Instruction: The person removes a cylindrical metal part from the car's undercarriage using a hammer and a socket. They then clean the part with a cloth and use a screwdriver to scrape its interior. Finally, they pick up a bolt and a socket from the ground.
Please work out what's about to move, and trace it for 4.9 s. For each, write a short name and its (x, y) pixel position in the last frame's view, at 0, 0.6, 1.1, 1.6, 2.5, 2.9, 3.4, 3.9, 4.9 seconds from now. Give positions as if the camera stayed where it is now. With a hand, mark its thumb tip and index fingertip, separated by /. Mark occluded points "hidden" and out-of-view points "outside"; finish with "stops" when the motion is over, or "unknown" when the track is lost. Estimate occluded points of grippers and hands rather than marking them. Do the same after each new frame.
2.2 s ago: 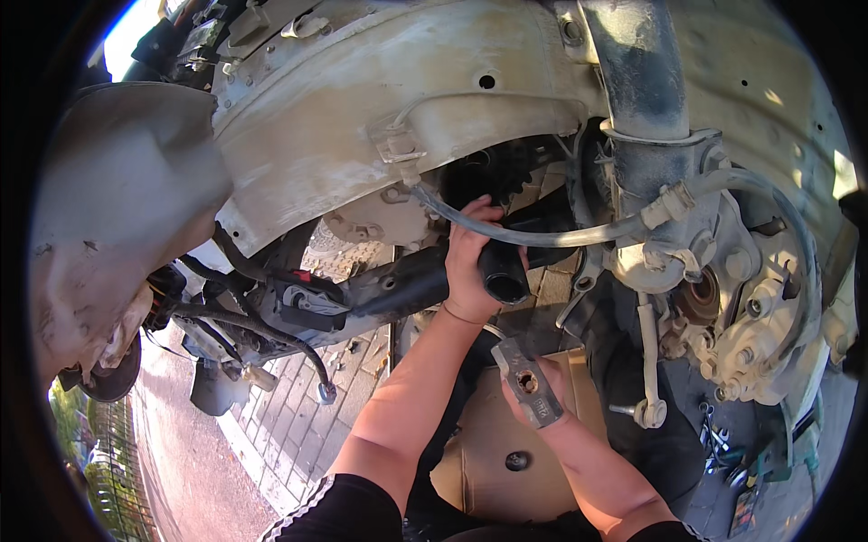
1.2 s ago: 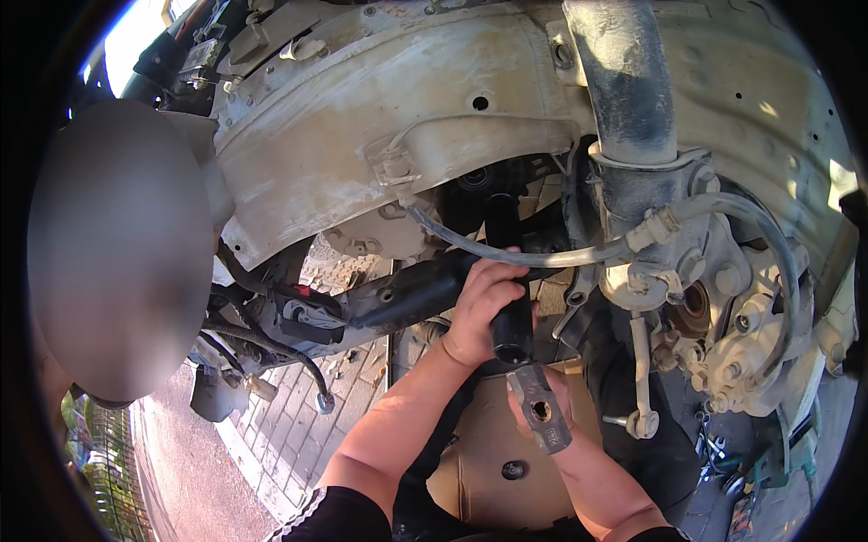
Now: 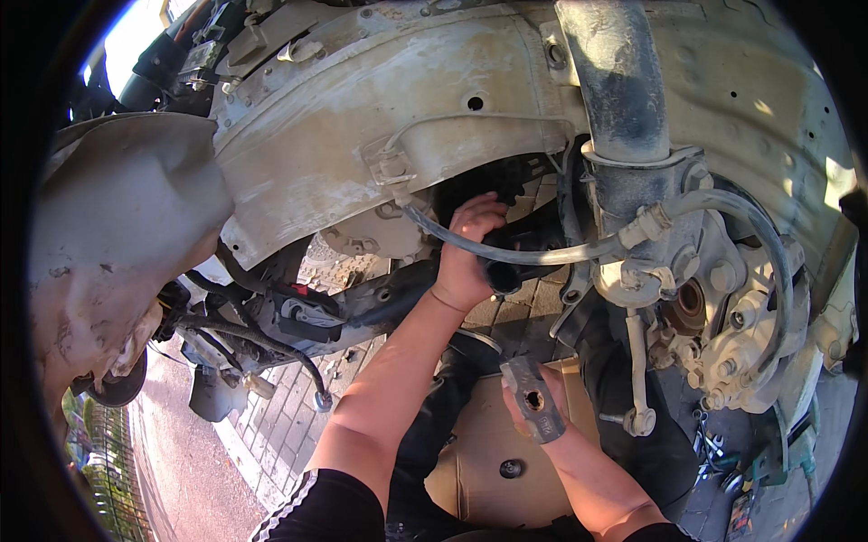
black metal tube: (495, 247) (498, 238) (499, 236) (500, 239) (495, 237) (498, 236) (501, 237) (501, 237) (495, 228)
small sledge hammer: (533, 400) (527, 398) (533, 376) (535, 333) (527, 355) (526, 354) (569, 420) (512, 318) (544, 383)
left hand: (518, 246)/(503, 223) (523, 237)/(500, 210) (527, 238)/(500, 205) (525, 237)/(500, 205) (522, 236)/(496, 205) (520, 235)/(500, 206) (525, 241)/(502, 208) (522, 237)/(503, 205) (516, 222)/(485, 206)
right hand: (502, 382)/(508, 382) (501, 385)/(506, 377) (501, 363)/(510, 366) (509, 340)/(513, 332) (500, 371)/(505, 356) (499, 368)/(505, 363) (513, 349)/(518, 354) (501, 340)/(505, 333) (508, 350)/(509, 349)

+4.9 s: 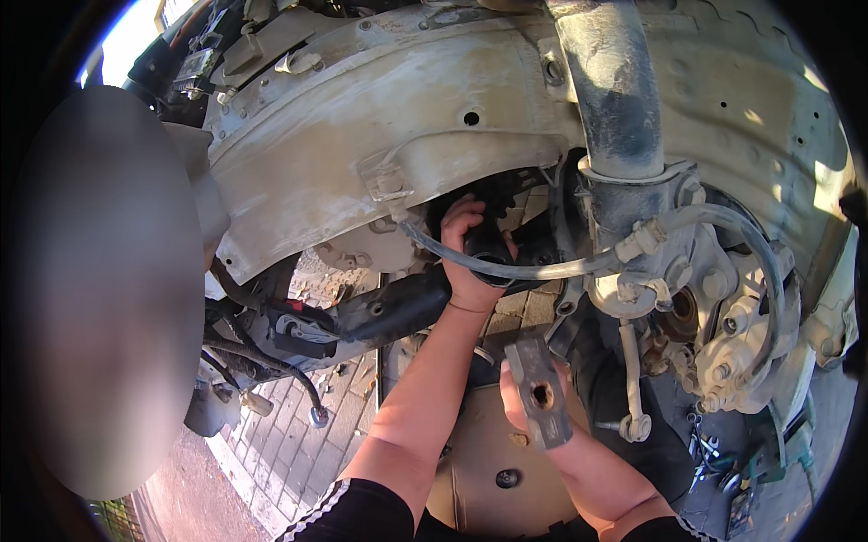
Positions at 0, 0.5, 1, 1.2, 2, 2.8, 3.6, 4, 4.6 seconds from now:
black metal tube: (487, 241) (487, 242) (482, 240) (480, 241) (479, 241) (478, 236) (506, 435) (489, 463) (487, 475)
small sledge hammer: (538, 393) (536, 334) (503, 327) (502, 325) (548, 316) (545, 315) (562, 458) (551, 457) (541, 458)
left hand: (507, 235)/(478, 219) (505, 235)/(473, 219) (508, 237)/(467, 214) (502, 246)/(467, 217) (505, 221)/(468, 205) (511, 222)/(462, 206) (520, 452)/(520, 424) (502, 475)/(499, 442) (497, 485)/(497, 460)
right hand: (501, 361)/(503, 360) (505, 356)/(513, 361) (488, 348)/(488, 341) (489, 346)/(490, 339) (506, 332)/(514, 342) (498, 336)/(506, 333) (536, 458)/(539, 456) (530, 459)/(536, 455) (528, 463)/(536, 454)

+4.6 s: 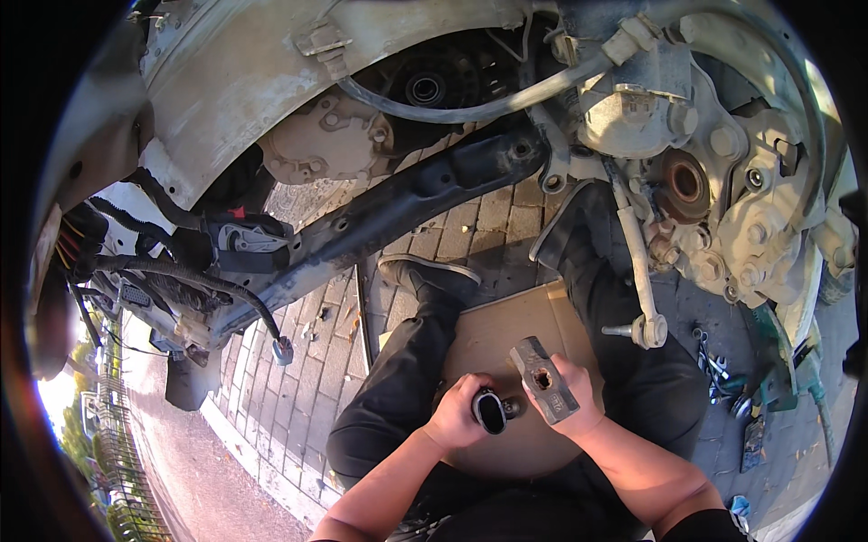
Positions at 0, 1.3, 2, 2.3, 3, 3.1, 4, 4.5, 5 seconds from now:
black metal tube: (487, 406) (466, 152) (461, 147) (462, 147) (461, 149) (461, 148) (457, 145) stops
small sledge hammer: (544, 381) (550, 348) (522, 283) (501, 282) (519, 261) (552, 368) (503, 239) (512, 254) (510, 219)
left hand: (499, 417)/(496, 388) (480, 152)/(469, 115) (490, 136)/(449, 110) (487, 137)/(451, 110) (484, 137)/(450, 111) (484, 138)/(451, 110) (474, 135)/(444, 107) (487, 139)/(447, 108) (479, 136)/(446, 109)
right hand: (530, 388)/(538, 377) (532, 370)/(537, 366) (494, 295)/(500, 288) (486, 286)/(495, 289) (491, 269)/(499, 270) (487, 276)/(504, 280) (501, 264)/(501, 264) (493, 269)/(506, 266) (496, 259)/(502, 255)

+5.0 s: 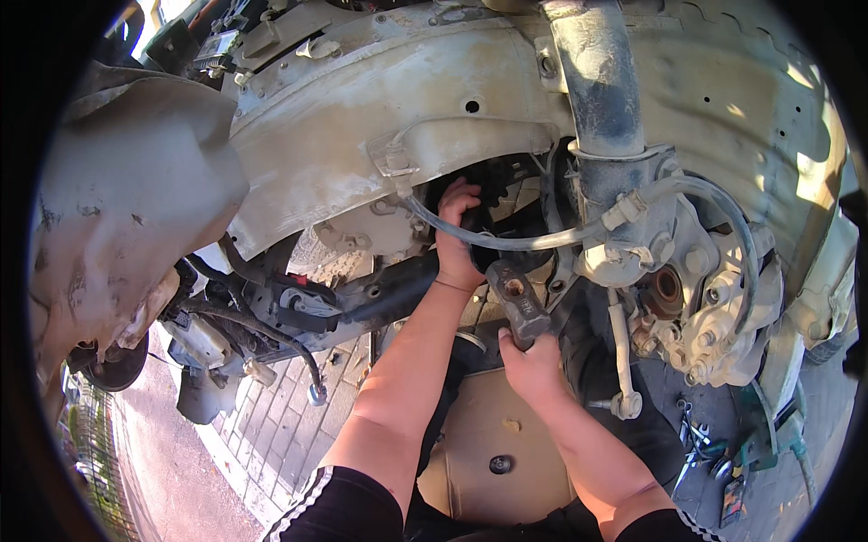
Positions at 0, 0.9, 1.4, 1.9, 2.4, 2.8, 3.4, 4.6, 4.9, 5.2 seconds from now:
black metal tube: (480, 233) (479, 230) (484, 234) (494, 310) (477, 471) (505, 464) (513, 459) (507, 441) (497, 454) (502, 472)
small sledge hammer: (519, 304) (496, 308) (520, 308) (536, 405) (523, 420) (523, 398) stops
left hand: (500, 228)/(476, 202) (502, 225)/(475, 199) (501, 224)/(478, 200) (504, 311)/(503, 282) (488, 493)/(500, 480) (492, 499)/(517, 495) (384, 422)/(372, 424) (438, 451)/(419, 414) (516, 491)/(514, 439) (521, 498)/(516, 457)
right hand: (504, 336)/(509, 332) (489, 332)/(501, 330) (492, 344)/(501, 351) (516, 418)/(523, 426) (517, 429)/(531, 421) (500, 448)/(496, 459) (499, 446)/(506, 449) (489, 466)/(507, 432) (476, 485)/(490, 437) (480, 489)/(486, 447)

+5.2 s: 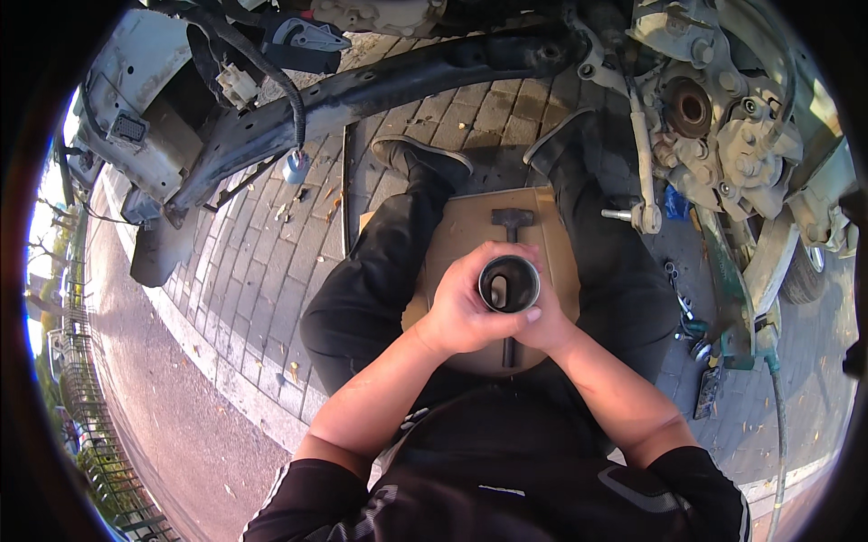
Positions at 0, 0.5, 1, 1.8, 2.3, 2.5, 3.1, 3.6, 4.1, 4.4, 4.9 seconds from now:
black metal tube: (509, 286) (499, 275) (500, 276) (500, 269) (502, 266) (533, 278) (570, 295) (558, 300) (534, 241) (530, 260) (536, 237)
white and blue cloth: (713, 469) (713, 469) (713, 469) (713, 469) (713, 469) (713, 469) (678, 477) (678, 342) (574, 257) (569, 221) (566, 206)
left hand: (536, 315)/(531, 262) (517, 293)/(494, 253) (521, 296)/(498, 256) (519, 290)/(494, 252) (526, 291)/(519, 259) (548, 306)/(550, 271) (583, 323)/(587, 287) (589, 343)/(584, 278) (550, 296)/(536, 222) (536, 314)/(524, 256) (540, 280)/(510, 226)
right hand: (479, 313)/(485, 261) (528, 256)/(536, 237) (516, 252)/(523, 239) (529, 248)/(533, 243) (550, 316)/(555, 303) (590, 345)/(603, 323) (689, 468)/(684, 467) (640, 361)/(644, 291) (531, 283)/(549, 199) (567, 255)/(553, 183) (573, 218)/(567, 160)

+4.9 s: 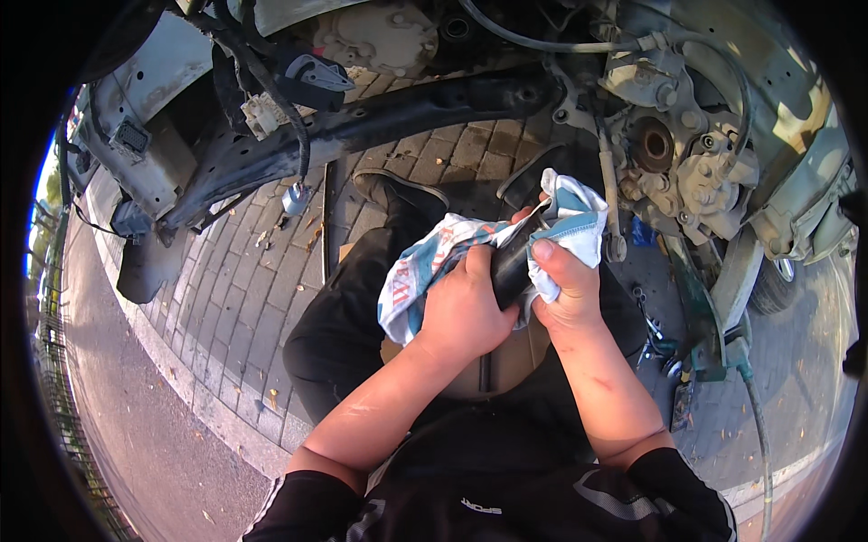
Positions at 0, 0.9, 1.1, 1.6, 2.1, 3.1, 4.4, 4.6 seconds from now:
black metal tube: (510, 268) (462, 273) (470, 297) (463, 280) (423, 282) (479, 318) stops
white and blue cloth: (542, 244) (552, 259) (550, 253) (530, 263) (508, 283) (482, 261) (469, 258) (469, 257)
left hand: (515, 307)/(486, 259) (451, 297)/(447, 247) (458, 341)/(465, 295) (450, 299)/(444, 263) (456, 344)/(453, 291) (454, 346)/(465, 290) (451, 341)/(455, 292) (451, 340)/(455, 292)
right hand: (545, 250)/(540, 198) (506, 247)/(512, 229) (512, 269)/(511, 248) (517, 232)/(511, 232) (526, 263)/(517, 240) (552, 289)/(558, 274) (528, 306)/(530, 298) (531, 307)/(537, 299)

